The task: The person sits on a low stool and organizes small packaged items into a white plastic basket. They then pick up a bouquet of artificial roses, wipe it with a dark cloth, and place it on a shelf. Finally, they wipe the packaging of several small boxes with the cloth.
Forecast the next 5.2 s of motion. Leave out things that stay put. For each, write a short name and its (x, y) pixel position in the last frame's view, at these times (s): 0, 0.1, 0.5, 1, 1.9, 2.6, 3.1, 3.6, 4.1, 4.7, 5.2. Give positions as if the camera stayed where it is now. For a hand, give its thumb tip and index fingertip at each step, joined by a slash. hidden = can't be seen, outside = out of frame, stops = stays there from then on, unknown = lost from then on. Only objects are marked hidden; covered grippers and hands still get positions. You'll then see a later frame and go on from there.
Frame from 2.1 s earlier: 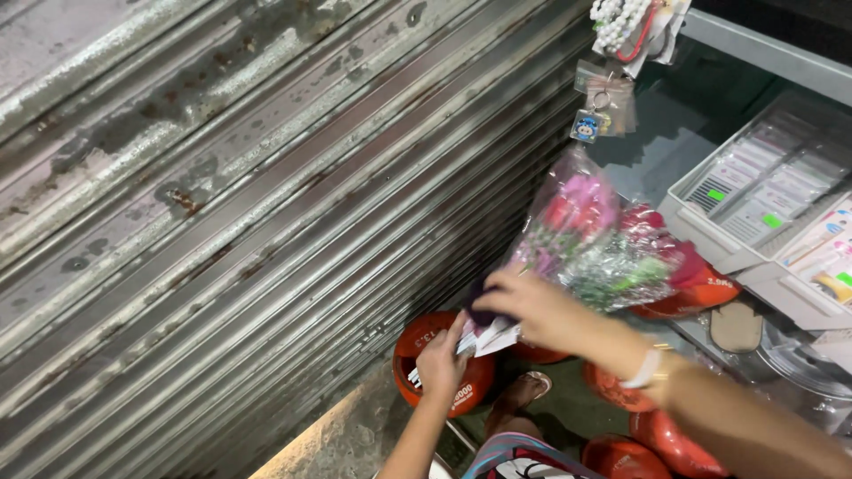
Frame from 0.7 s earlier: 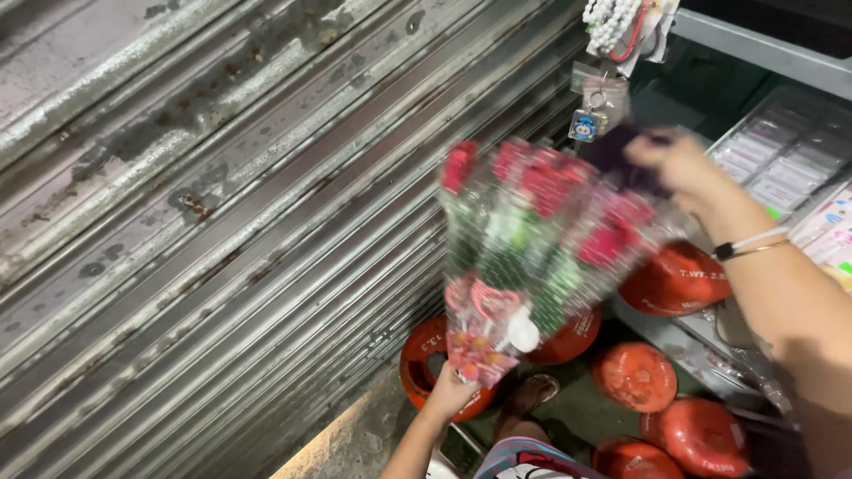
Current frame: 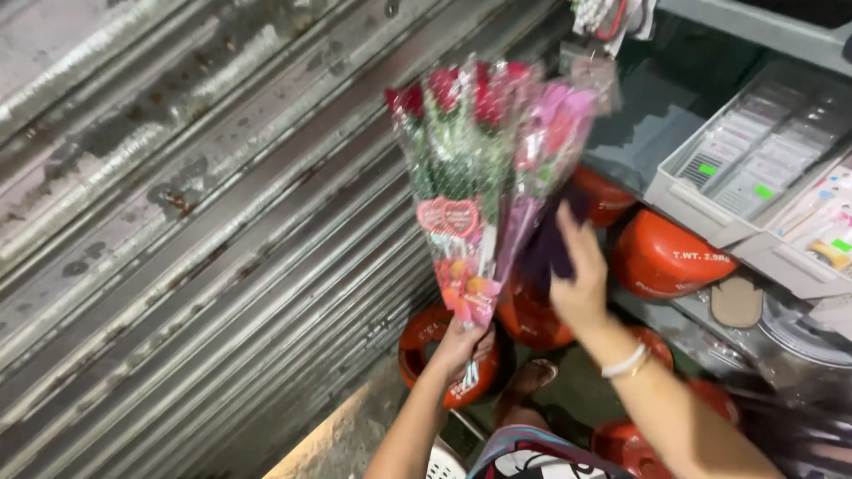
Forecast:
bouquet of artificial roses in clear wrap: (479, 186) (483, 177) (505, 156) (493, 113) (660, 185) (698, 227) (716, 163) (629, 137) (638, 142) (646, 137) (638, 137)
dark purple cloth: (549, 242) (565, 195) (559, 218) (539, 299) (621, 357) (624, 325) (648, 268) (658, 180) (634, 311) (634, 334) (629, 318)
left hand: (493, 325)/(488, 320) (503, 320)/(500, 312) (521, 306)/(516, 302) (533, 280)/(533, 269) (547, 274)/(552, 243) (550, 251)/(558, 248) (584, 225)/(588, 225) (606, 179)/(600, 181) (631, 183)/(629, 190) (633, 184)/(620, 178) (621, 181)/(613, 154)
right hand: (550, 257)/(558, 213) (528, 232)/(535, 185) (557, 247)/(562, 193) (522, 311)/(536, 288) (623, 365)/(638, 345) (630, 316)/(639, 282) (667, 254)/(688, 217) (663, 158)/(695, 128) (638, 302)/(644, 268) (637, 326)/(635, 292) (630, 304)/(631, 280)

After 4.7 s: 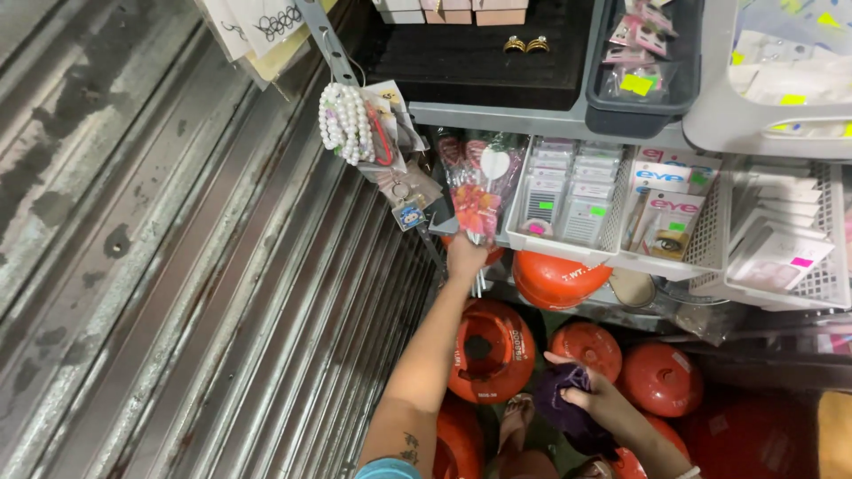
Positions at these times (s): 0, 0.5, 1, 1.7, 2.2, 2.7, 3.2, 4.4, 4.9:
bouquet of artificial roses in clear wrap: (479, 186) (472, 191) (467, 198) (474, 190) (466, 191) (468, 190) (466, 182) (459, 196) (459, 196)
dark purple cloth: (566, 403) (553, 388) (539, 383) (513, 355) (475, 280) (481, 298) (507, 299) (622, 286) (626, 308)
'eye' package with blue lettering: (662, 181) (662, 181) (662, 181) (662, 181) (662, 181) (662, 181) (662, 181) (662, 181) (671, 201)
'eye' package with blue lettering: hidden (660, 169) (660, 169) (660, 169) (660, 169) (660, 169) (660, 169) (660, 169) (677, 179)
left hand: (490, 238)/(477, 235) (478, 247)/(459, 217) (456, 246)/(423, 222) (456, 249)/(439, 222) (443, 245)/(437, 231) (442, 221)/(428, 222) (451, 218)/(434, 216) (579, 223)/(573, 239) (572, 228)/(574, 244)
right hand: (563, 395)/(545, 354) (546, 376)/(535, 342) (533, 369)/(520, 341) (502, 343)/(493, 316) (463, 258)/(470, 238) (469, 272)/(473, 257) (508, 280)/(509, 284) (669, 215)/(649, 250) (652, 246)/(639, 260)

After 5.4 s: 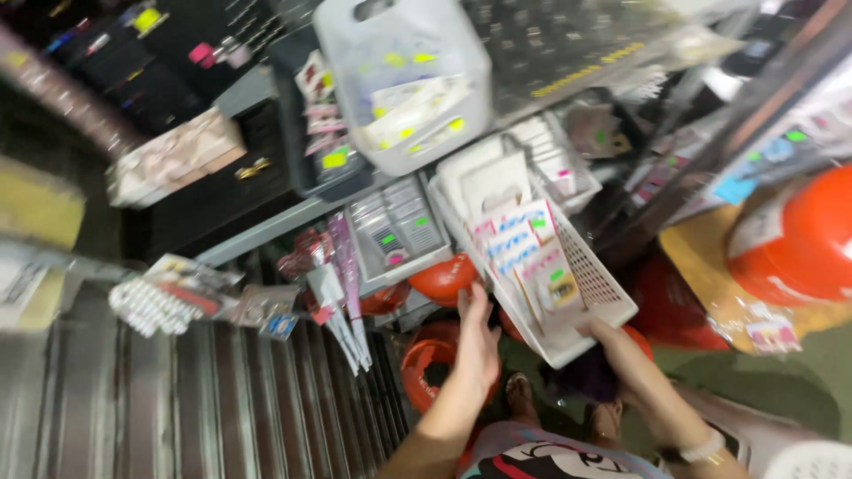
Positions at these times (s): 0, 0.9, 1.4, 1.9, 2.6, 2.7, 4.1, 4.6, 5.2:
dark purple cloth: (583, 379) outside outside outside (482, 234) (465, 208) hidden (485, 158) (473, 190)
white plastic basket of 'eye' packages: (532, 253) outside outside outside hidden hidden hidden hidden hidden
white plastic basket of clear eyelash cases: (395, 233) (395, 233) (395, 233) (395, 233) (395, 233) (395, 233) (407, 258) (405, 231) (410, 213)
'eye' package with pink lettering: (550, 282) outside outside hidden hidden hidden hidden hidden hidden
'eye' package with blue lettering: (518, 258) outside outside hidden hidden hidden hidden hidden hidden
'eye' package with blue lettering: (509, 242) outside outside hidden hidden hidden hidden hidden hidden
left hand: (472, 292)/(462, 287) outside outside/(809, 474) (797, 442)/(780, 414) (450, 286)/(401, 297) (427, 274)/(416, 279) (450, 315)/(445, 320) (436, 266)/(434, 270) (435, 231)/(430, 238)
right hand: (581, 328)/(568, 325) outside outside outside (490, 226)/(491, 205) (469, 228)/(473, 184) (432, 134)/(438, 127) (457, 155)/(457, 145) (465, 234)/(456, 194)

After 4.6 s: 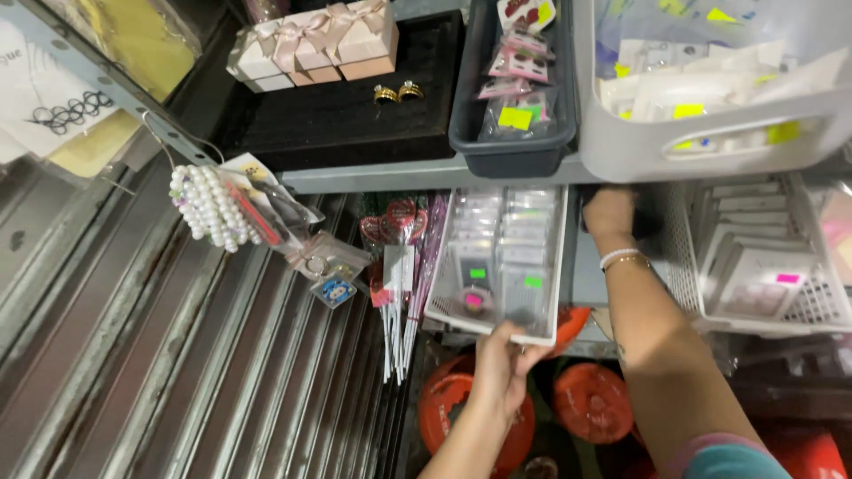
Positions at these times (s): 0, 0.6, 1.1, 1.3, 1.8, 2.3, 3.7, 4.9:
dark purple cloth: (636, 220) (606, 253) (610, 240) (613, 247) (613, 300) (655, 448) outside outside
white plastic basket of clear eyelash cases: (499, 263) (512, 241) (505, 241) (498, 236) (500, 216) (492, 181) stops
left hand: (523, 330)/(518, 335) (541, 285)/(528, 287) (529, 276)/(518, 286) (528, 277)/(526, 284) (536, 271)/(520, 274) (662, 436)/(658, 405) outside outside
right hand: (601, 200)/(607, 189) (569, 299)/(582, 247) (569, 244)/(588, 215) (577, 257)/(602, 229) (574, 339)/(607, 300) (674, 443)/(662, 411) outside outside

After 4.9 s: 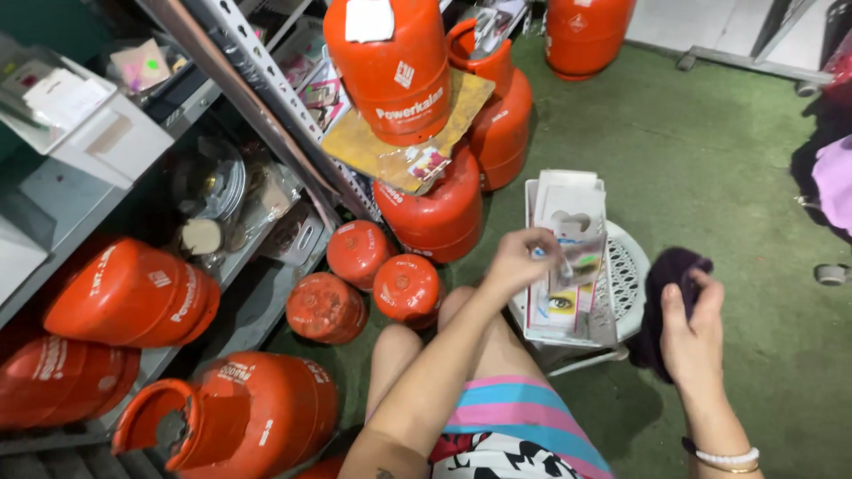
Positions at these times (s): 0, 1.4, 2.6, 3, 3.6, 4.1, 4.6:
dark purple cloth: (666, 303) (590, 234) (537, 238) (657, 223) (669, 324) (710, 325) (596, 250)
'eye' package with pink lettering: (575, 261) (600, 198) (579, 194) (618, 240) (641, 283) stops
'eye' package with blue lettering: (552, 303) (552, 303) (552, 303) (552, 303) (552, 303) (593, 290) (607, 266)
left hand: (554, 257)/(558, 253) (554, 166)/(582, 140) (505, 200)/(595, 219) (610, 252)/(603, 216) (534, 268)/(534, 256) (547, 274)/(544, 275) (573, 217)/(576, 201)
right hand: (672, 290)/(693, 275) (578, 264)/(564, 243) (548, 249)/(541, 219) (691, 206)/(688, 185) (652, 271)/(664, 291) (708, 311)/(716, 299) (595, 239)/(605, 207)

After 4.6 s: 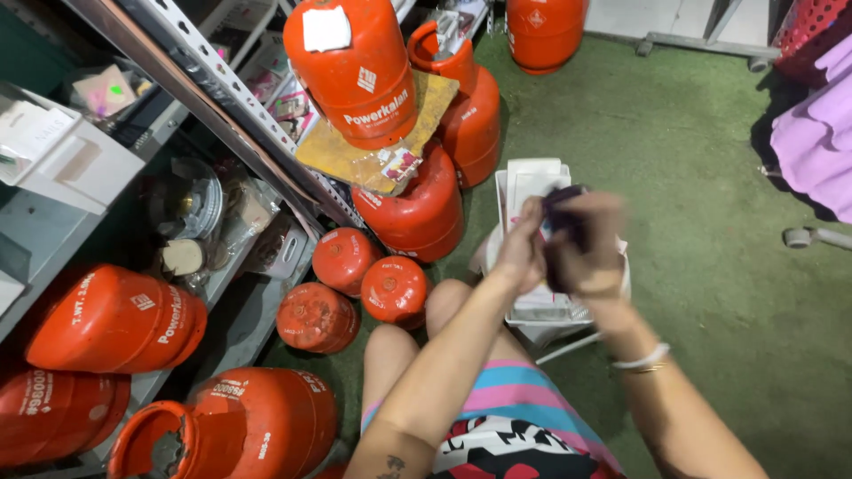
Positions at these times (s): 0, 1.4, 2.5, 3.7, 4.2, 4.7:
dark purple cloth: (564, 233) (544, 235) (670, 320) (556, 237) (565, 219) (604, 221)
'eye' package with blue lettering: (549, 237) (545, 197) (656, 249) hidden hidden hidden
'eye' package with blue lettering: (540, 244) (540, 244) (540, 244) (537, 213) (549, 212) (532, 202)
left hand: (543, 204)/(546, 189) (498, 182)/(518, 144) (527, 233)/(523, 216) (555, 209)/(559, 202) (533, 207)/(547, 208) (481, 171)/(510, 139)
right hand: (564, 222)/(569, 192) (549, 266)/(519, 242) (673, 275)/(688, 277) (566, 232)/(566, 203) (581, 186)/(572, 169) (615, 247)/(594, 230)

